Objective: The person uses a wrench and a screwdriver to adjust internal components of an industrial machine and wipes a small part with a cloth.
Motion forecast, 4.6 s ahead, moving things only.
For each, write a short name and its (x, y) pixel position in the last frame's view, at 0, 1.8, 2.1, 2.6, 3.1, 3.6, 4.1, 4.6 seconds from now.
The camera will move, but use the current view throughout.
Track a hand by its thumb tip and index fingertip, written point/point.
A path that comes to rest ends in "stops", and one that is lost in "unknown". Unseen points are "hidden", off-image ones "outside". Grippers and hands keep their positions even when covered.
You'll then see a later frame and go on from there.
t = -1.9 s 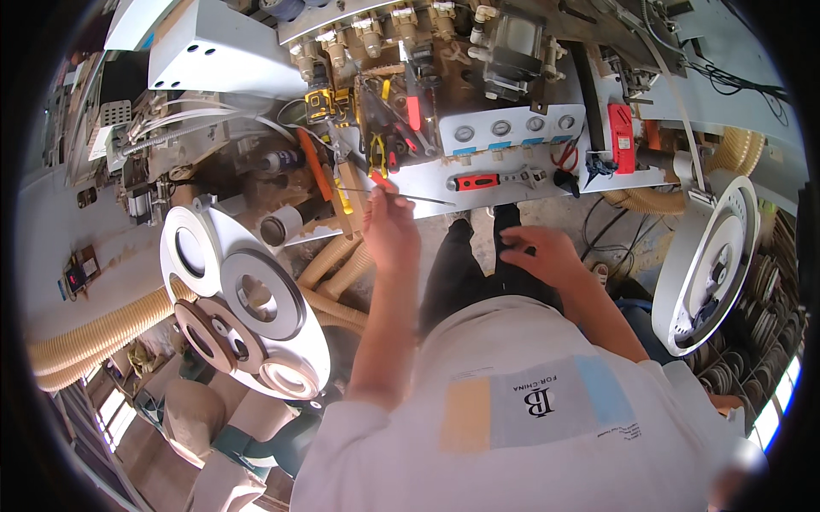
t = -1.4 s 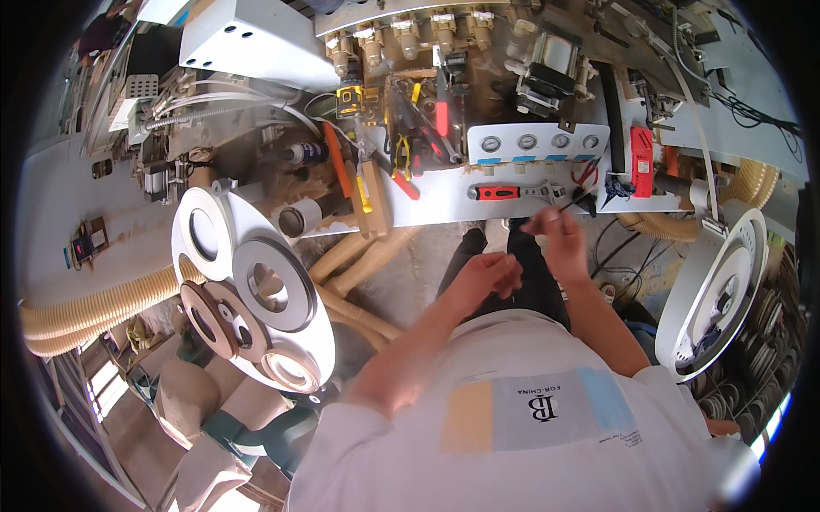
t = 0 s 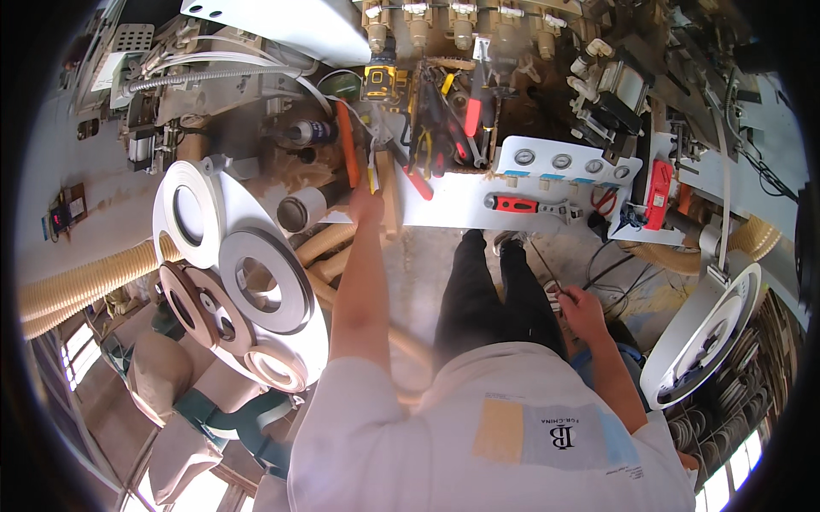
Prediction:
thin dark metal rod: (552, 275) (466, 244) (468, 242) (471, 242) (470, 245) (468, 246) (469, 245) (484, 260)
hammer with yellow and black handle: (373, 173) (457, 245) (459, 244) (463, 247) (459, 241) (453, 239) (454, 250) (441, 243)
left hand: (375, 191)/(365, 186) (447, 275)/(445, 256) (446, 277)/(443, 258) (451, 278)/(449, 260) (450, 276)/(450, 254) (447, 276)/(445, 254) (446, 276)/(443, 256) (434, 274)/(428, 267)
right hand: (559, 296)/(559, 296) (465, 251)/(465, 256) (465, 248)/(464, 255) (470, 247)/(466, 255) (471, 248)/(469, 256) (469, 247)/(466, 255) (469, 249)/(464, 258) (490, 270)/(489, 280)

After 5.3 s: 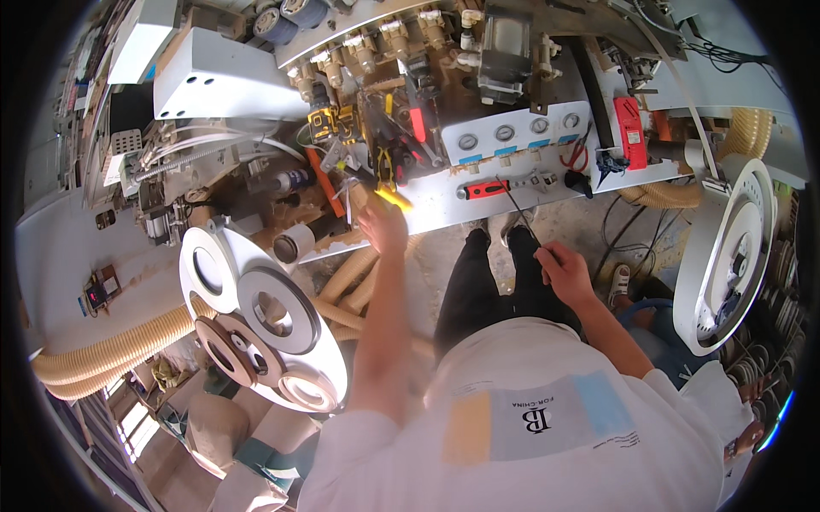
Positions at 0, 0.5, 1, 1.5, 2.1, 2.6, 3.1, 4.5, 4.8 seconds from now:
thin dark metal rod: (529, 228) (530, 236) (565, 254) (624, 184) (691, 12) hidden hidden hidden hidden
left hand: (389, 207)/(368, 202) (492, 182)/(497, 194) (474, 210)/(470, 194) (542, 138)/(548, 148) unknown
right hand: (540, 253)/(537, 258) (548, 271)/(547, 269) (578, 282)/(576, 278) (645, 205)/(635, 181) outside outside outside outside outside

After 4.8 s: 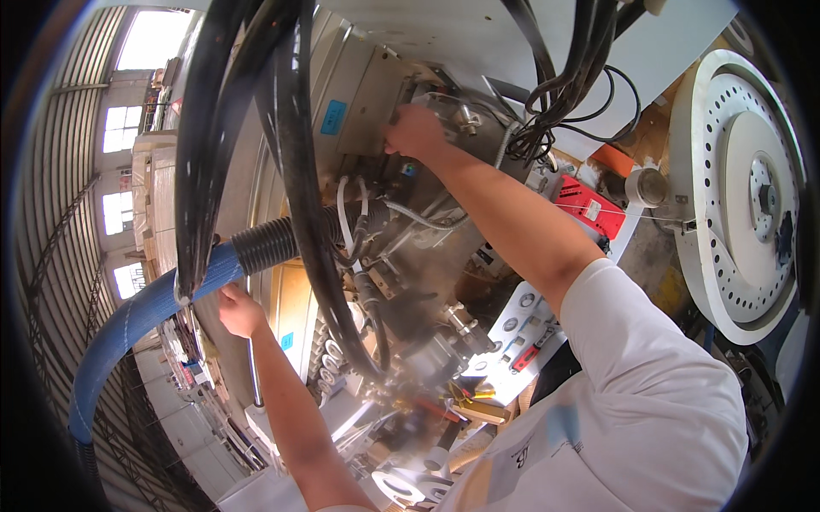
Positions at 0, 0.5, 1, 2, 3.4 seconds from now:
right hand: (387, 128)/(395, 136) (389, 130)/(396, 138) (400, 98)/(410, 112) (415, 76)/(424, 93) (419, 99)/(429, 107)

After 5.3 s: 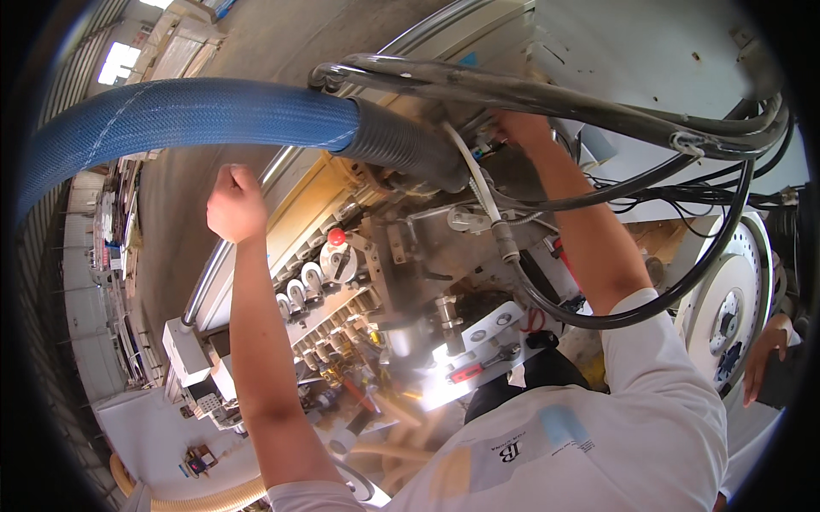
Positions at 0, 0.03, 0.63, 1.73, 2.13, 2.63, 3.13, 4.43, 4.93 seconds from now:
thin dark metal rod: hidden hidden hidden hidden hidden hidden hidden (539, 166) (687, 339)
left hand: (233, 170)/(241, 182) (234, 169)/(241, 182) (231, 177)/(239, 188) (232, 178)/(239, 191) (233, 176)/(240, 187) (233, 173)/(236, 179) (233, 171)/(235, 182) (232, 176)/(237, 186) (242, 156)/(239, 157)
right hand: (488, 106)/(489, 115) (483, 112)/(485, 121) (522, 92)/(522, 90) (521, 83)/(519, 90) (521, 83)/(521, 93) (533, 84)/(519, 83) (502, 96)/(495, 101) (553, 182)/(555, 170) (704, 384)/(707, 369)

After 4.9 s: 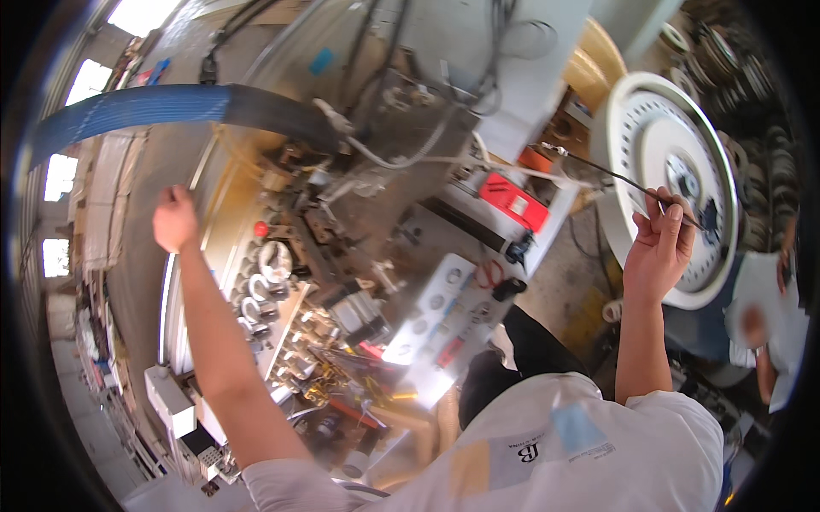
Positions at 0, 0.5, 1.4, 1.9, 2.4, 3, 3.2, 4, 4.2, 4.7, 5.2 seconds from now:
thin dark metal rod: (623, 179) (547, 376) (501, 384) (485, 386) (512, 354) (516, 381) (515, 392) (525, 417) (521, 413) (510, 403) (516, 403)
dark stained cloth: (518, 250) (518, 250) (518, 250) (516, 258) (527, 340) (526, 393) (528, 411) (579, 421) (620, 356) (541, 411) (552, 428)
left hand: (175, 188)/(174, 193) (481, 386)/(499, 379) (480, 423)/(484, 421) (492, 398)/(496, 395) (513, 362)/(521, 363) (517, 390)/(522, 386) (515, 401)/(522, 396) (516, 432)/(521, 430) (488, 442)/(491, 436) (509, 421)/(516, 413) (515, 420)/(516, 416)
right hand: (673, 211)/(668, 197) (562, 399)/(557, 404) (528, 252)/(527, 258) (525, 254)/(525, 254) (532, 327)/(528, 326) (529, 358)/(515, 351) (531, 368)/(519, 358) (601, 340)/(591, 335) (621, 298)/(610, 288) (543, 359)/(534, 344) (533, 382)/(528, 371)

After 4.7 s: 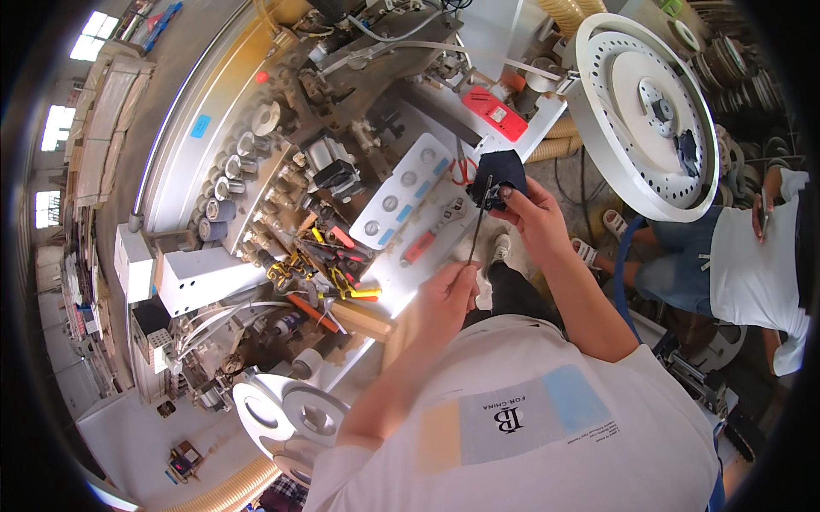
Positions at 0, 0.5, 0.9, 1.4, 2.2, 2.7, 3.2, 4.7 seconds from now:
thin dark metal rod: (473, 250) (480, 257) hidden hidden hidden hidden hidden (399, 270)
dark stained cloth: (497, 179) (510, 196) (560, 177) (522, 174) hidden hidden hidden hidden
left hand: (471, 270)/(479, 268) (478, 276)/(480, 276) (477, 302)/(477, 300) (481, 316)/(485, 317) (509, 306)/(511, 301) (501, 326)/(503, 319) (493, 331)/(494, 323) (402, 287)/(397, 279)
right hand: (507, 190)/(498, 177) (496, 214)/(492, 205) (558, 169)/(554, 170) (529, 175)/(532, 173) (512, 203)/(515, 206) (490, 208)/(498, 213) (498, 229)/(512, 227) (528, 247)/(538, 245)

